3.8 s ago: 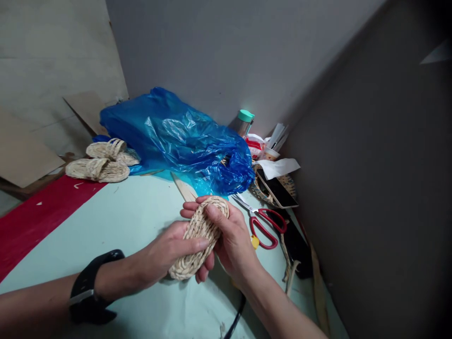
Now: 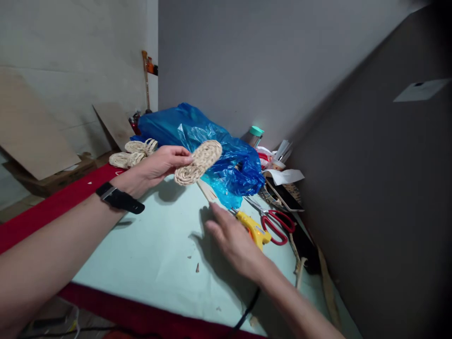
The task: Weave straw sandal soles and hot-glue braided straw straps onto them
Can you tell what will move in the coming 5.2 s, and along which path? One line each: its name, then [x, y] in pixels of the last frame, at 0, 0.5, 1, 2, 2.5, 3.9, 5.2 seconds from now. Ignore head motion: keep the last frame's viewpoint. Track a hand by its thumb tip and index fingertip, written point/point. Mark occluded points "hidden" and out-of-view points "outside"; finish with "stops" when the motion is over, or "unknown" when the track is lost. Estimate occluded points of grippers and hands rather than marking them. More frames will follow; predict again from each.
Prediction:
woven straw sandal sole: [198, 162] [199, 157] [212, 171] [224, 213] [226, 219] [226, 221] [213, 214]
left hand: [199, 163]/[194, 164] [201, 165]/[197, 156] [213, 178]/[211, 164] [237, 210]/[236, 200] [238, 210]/[240, 202] [243, 218]/[242, 233] unknown
right hand: [205, 221]/[206, 206] [140, 288]/[149, 238] [214, 221]/[207, 220] [230, 209]/[228, 193] unknown

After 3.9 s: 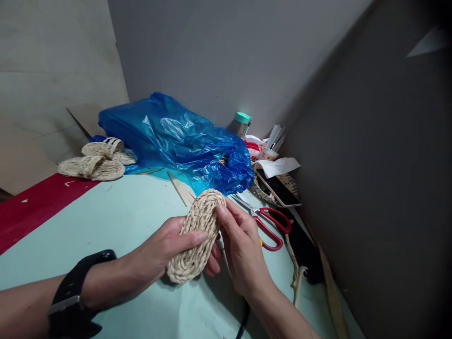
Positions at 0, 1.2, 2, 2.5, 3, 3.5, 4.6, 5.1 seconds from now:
woven straw sandal sole: [198, 235] [183, 229] stops
right hand: [217, 202]/[203, 205] [248, 209]/[247, 214] [253, 187]/[247, 195] [213, 186]/[217, 193] [205, 186]/[209, 183] [209, 176]/[213, 163] [214, 297]/[213, 200] unknown

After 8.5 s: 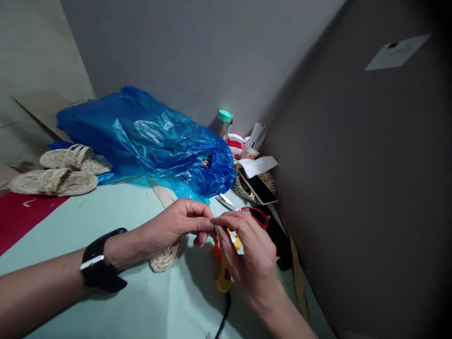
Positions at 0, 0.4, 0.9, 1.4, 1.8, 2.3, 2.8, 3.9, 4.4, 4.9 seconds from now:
left hand: [219, 224]/[209, 232] [225, 228]/[214, 238] [211, 205]/[210, 205] [178, 152]/[178, 148] [190, 148]/[191, 137] [189, 145]/[190, 139] [200, 154]/[212, 153] [191, 157]/[191, 149] unknown
right hand: [221, 227]/[214, 226] [228, 221]/[228, 231] [256, 241]/[261, 260] [242, 210]/[239, 229] [210, 175]/[210, 175] [199, 166]/[200, 161] [207, 158]/[207, 152] [196, 156]/[197, 150] [196, 155]/[197, 148] [201, 148]/[204, 142]

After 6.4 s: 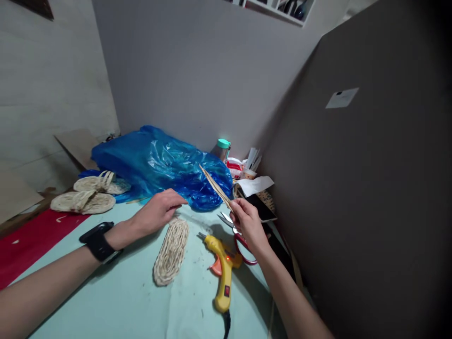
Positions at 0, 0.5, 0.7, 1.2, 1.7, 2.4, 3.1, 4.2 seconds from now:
dried straw husk strip: [218, 189] [189, 236] [195, 221] [177, 263] [181, 264] [189, 251] [185, 259] [186, 259]
left hand: [181, 204]/[188, 204] [189, 236]/[188, 245] [184, 224]/[185, 231] [195, 241]/[192, 243] [196, 243]/[198, 236] [195, 232]/[196, 233] [194, 242]/[187, 235] [195, 243]/[188, 237]
right hand: [226, 200]/[224, 208] [198, 237]/[194, 239] [212, 221]/[210, 221] [192, 234]/[201, 236] [197, 227]/[204, 227] [192, 234]/[190, 226] [184, 240]/[191, 233] [186, 244]/[189, 236]

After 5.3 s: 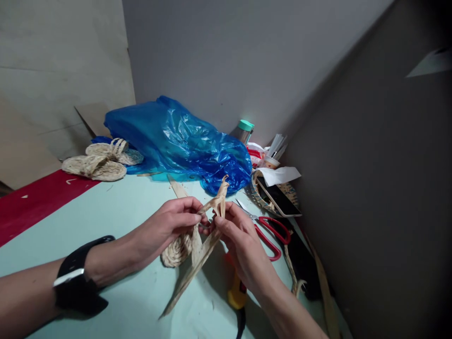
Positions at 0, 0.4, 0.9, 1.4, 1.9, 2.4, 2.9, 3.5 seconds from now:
dried straw husk strip: [205, 240] [214, 208] [212, 216] [204, 235] [203, 239] [207, 234] [210, 229] [199, 233]
left hand: [206, 216]/[205, 215] [205, 211]/[207, 215] [212, 226]/[213, 210] [211, 210]/[198, 214] [216, 219]/[199, 217] [213, 216]/[202, 218] [206, 205]/[203, 205] [207, 201]/[199, 208]
right hand: [214, 217]/[213, 213] [218, 208]/[216, 213] [208, 218]/[209, 220] [202, 223]/[203, 252] [204, 221]/[206, 237] [208, 215]/[209, 226] [209, 223]/[217, 226] [204, 222]/[207, 237]

